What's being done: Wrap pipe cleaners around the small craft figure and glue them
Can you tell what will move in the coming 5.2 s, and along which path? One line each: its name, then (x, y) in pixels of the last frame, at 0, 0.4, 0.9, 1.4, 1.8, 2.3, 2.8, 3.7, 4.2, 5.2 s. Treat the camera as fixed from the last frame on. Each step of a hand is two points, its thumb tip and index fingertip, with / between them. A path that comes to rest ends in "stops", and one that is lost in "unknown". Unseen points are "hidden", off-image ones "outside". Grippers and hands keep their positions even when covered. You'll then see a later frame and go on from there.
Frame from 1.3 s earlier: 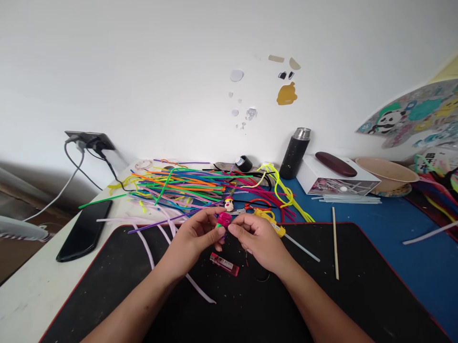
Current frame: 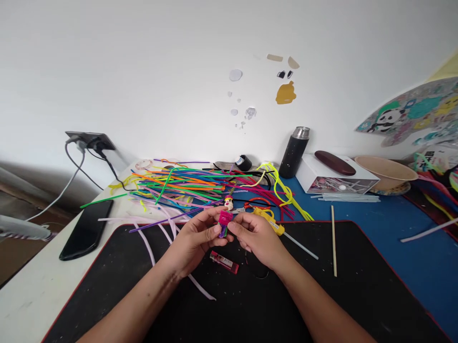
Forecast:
left hand: (224, 228)/(226, 211) (226, 229)/(228, 212) (226, 224)/(231, 207) (228, 226)/(243, 237) (229, 229)/(227, 204) (234, 237)/(230, 215) (232, 238)/(230, 214) (231, 237)/(230, 212) (227, 238)/(231, 208) (226, 233)/(229, 215)

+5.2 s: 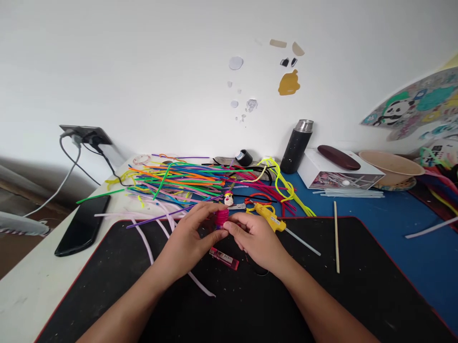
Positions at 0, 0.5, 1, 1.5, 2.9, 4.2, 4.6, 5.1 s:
left hand: (226, 229)/(228, 210) (226, 231)/(229, 210) (230, 231)/(225, 210) (232, 233)/(229, 208) (232, 236)/(234, 207) (227, 233)/(231, 213) (230, 236)/(229, 212) (231, 241)/(233, 210)
right hand: (223, 223)/(229, 236) (223, 224)/(230, 240) (225, 222)/(233, 240) (223, 219)/(231, 236) (226, 221)/(228, 233) (220, 222)/(229, 230) (224, 220)/(230, 229) (224, 221)/(234, 228)

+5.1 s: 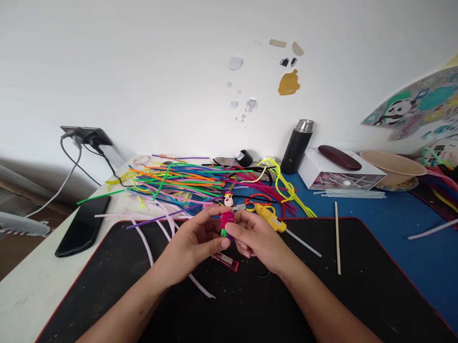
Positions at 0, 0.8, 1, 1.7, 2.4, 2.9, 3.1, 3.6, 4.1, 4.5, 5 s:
left hand: (231, 242)/(233, 211) (224, 227)/(226, 210) (224, 227)/(227, 209) (228, 230)/(229, 206) (226, 226)/(228, 207) stops

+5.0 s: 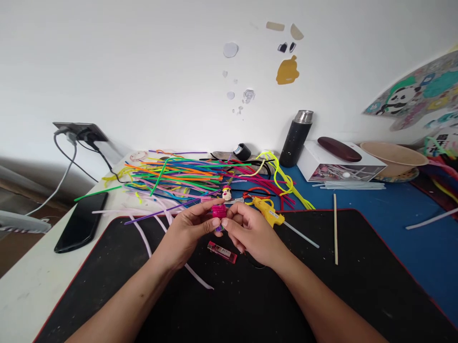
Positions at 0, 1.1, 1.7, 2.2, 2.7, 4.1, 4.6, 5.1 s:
pink pipe-cleaner figure with green and purple legs: (219, 215) (219, 215) (220, 214) (215, 211) (203, 201) (203, 203) (204, 205) (222, 224)
yellow hot glue gun: (266, 209) (266, 209) (266, 209) (266, 209) (266, 209) (264, 215) (266, 216) (254, 207)
left hand: (222, 220)/(224, 202) (224, 220)/(224, 201) (219, 217)/(223, 202) (214, 210)/(217, 197) (203, 198)/(206, 187) (201, 199)/(205, 188) (202, 202)/(208, 190) (219, 222)/(227, 207)
right hand: (221, 220)/(229, 224) (220, 221)/(228, 223) (220, 217)/(228, 223) (223, 209)/(228, 218) (226, 207)/(234, 224) (259, 228)/(270, 235) (264, 228)/(277, 235) (249, 222)/(263, 227)

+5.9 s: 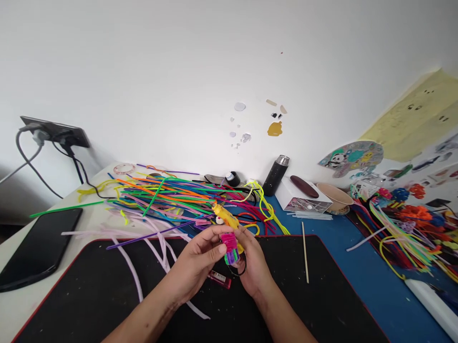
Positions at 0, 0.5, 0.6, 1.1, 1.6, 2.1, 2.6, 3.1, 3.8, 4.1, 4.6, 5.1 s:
pink pipe-cleaner figure with green and purple legs: (230, 247) (230, 246) (229, 246) (210, 223) (198, 214) (203, 217) (203, 219) stops
yellow hot glue gun: (229, 221) (229, 220) (229, 222) (245, 213) (251, 222) (244, 231) (243, 233) (245, 234) (246, 240) (248, 240) (249, 240) (250, 237)
left hand: (227, 246)/(231, 232) (226, 245)/(230, 231) (227, 245)/(230, 231) (209, 221)/(209, 208) (197, 211)/(195, 206) (203, 214)/(199, 207) (204, 217)/(201, 209) (208, 221)/(202, 211) (210, 225)/(202, 211) stops
right hand: (234, 227)/(234, 232) (233, 228)/(228, 234) (232, 227)/(228, 235) (240, 223)/(233, 220) (248, 229)/(236, 232) (238, 238)/(228, 242) (235, 239)/(226, 249) (236, 237)/(228, 252) (235, 249)/(236, 269) (235, 250)/(244, 275) (235, 252)/(233, 264) (237, 245)/(239, 268)

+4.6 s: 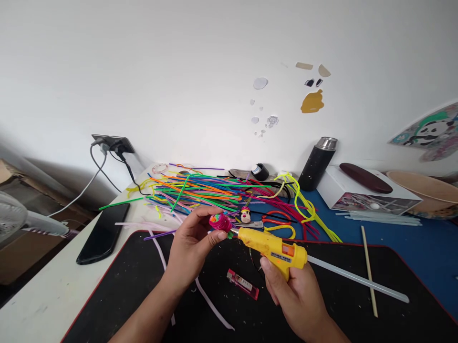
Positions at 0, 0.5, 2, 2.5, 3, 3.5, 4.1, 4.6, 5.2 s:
pink pipe-cleaner figure with green and purple legs: (221, 224) (221, 223) (225, 224) (226, 225) (223, 222) (215, 213) (226, 227) (227, 229) (237, 237)
yellow hot glue gun: (276, 251) (276, 248) (274, 249) (273, 248) (270, 246) (294, 226) (296, 236) (289, 238) (283, 232)
left hand: (228, 229)/(220, 213) (225, 228)/(218, 212) (223, 225)/(224, 211) (225, 225)/(225, 212) (223, 222)/(220, 208) (214, 214)/(212, 206) (224, 225)/(225, 212) (226, 227)/(228, 214) (238, 234)/(240, 222)
right hand: (258, 263)/(258, 275) (260, 255)/(265, 282) (261, 256)/(257, 267) (261, 253)/(257, 265) (259, 252)/(260, 266) (291, 220)/(278, 229) (296, 224)/(283, 238) (292, 243)/(298, 259) (263, 243)/(260, 245)

